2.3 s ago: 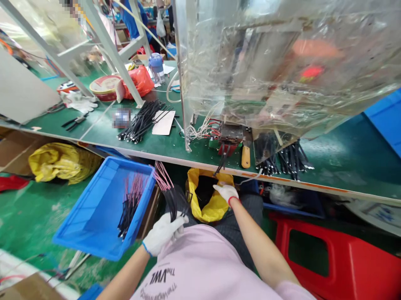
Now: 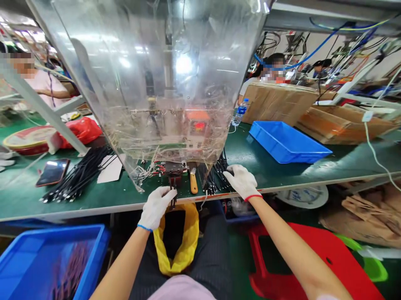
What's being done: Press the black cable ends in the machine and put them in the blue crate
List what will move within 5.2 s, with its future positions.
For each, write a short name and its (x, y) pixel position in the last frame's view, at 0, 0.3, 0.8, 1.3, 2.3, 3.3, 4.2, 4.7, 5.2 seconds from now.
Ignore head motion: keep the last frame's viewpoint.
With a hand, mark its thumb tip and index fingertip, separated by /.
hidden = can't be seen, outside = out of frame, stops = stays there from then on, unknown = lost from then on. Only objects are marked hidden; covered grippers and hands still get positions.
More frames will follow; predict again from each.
pair of black cables: (174, 193) (174, 199) (174, 194) (169, 233) (163, 225) (160, 236) (168, 253) (153, 245) (137, 237)
pair of black cables: hidden hidden hidden (225, 162) (174, 207) (173, 200) (177, 202) stops
left hand: (175, 190)/(174, 192) (182, 206)/(179, 208) (177, 208)/(181, 211) (163, 268)/(163, 279) (162, 227)/(167, 228) (157, 237)/(162, 238) (164, 273)/(160, 285) unknown
right hand: (225, 171)/(228, 170) (221, 163)/(228, 164) (229, 150)/(230, 154) (214, 183)/(216, 173) (167, 187)/(169, 199) (169, 180)/(167, 188) (171, 218)/(172, 221) unknown

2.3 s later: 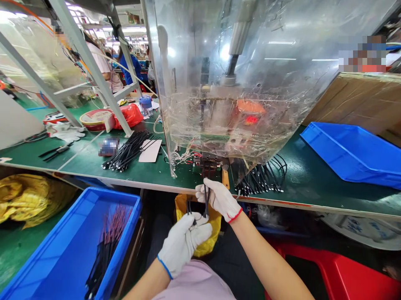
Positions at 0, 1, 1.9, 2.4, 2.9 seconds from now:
pair of black cables: (190, 212) (186, 221) (190, 238) (179, 227) (166, 215)
left hand: (194, 214)/(197, 216) (187, 221)/(190, 224) (188, 254)/(184, 263) unknown
right hand: (202, 179)/(202, 190) (203, 172)/(201, 179) (196, 208)/(197, 211) unknown

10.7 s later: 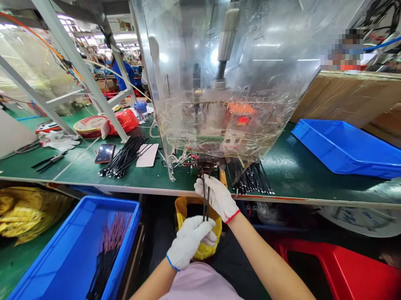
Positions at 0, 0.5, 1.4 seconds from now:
left hand: (214, 222)/(216, 228) (198, 217)/(201, 219) (191, 217)/(193, 216)
right hand: (203, 181)/(204, 180) (202, 176)/(202, 185) (202, 181)/(199, 186)

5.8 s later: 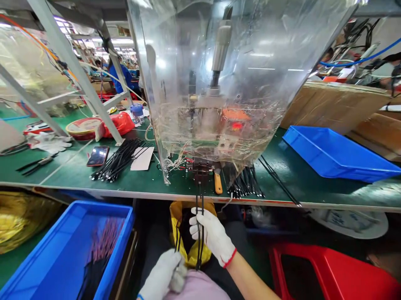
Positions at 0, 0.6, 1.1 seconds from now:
pair of black cables: hidden (192, 221) (179, 228)
pair of black cables: (200, 227) (203, 206) (202, 197)
right hand: (195, 214)/(193, 211) (198, 186)/(197, 199) (196, 179)/(196, 190)

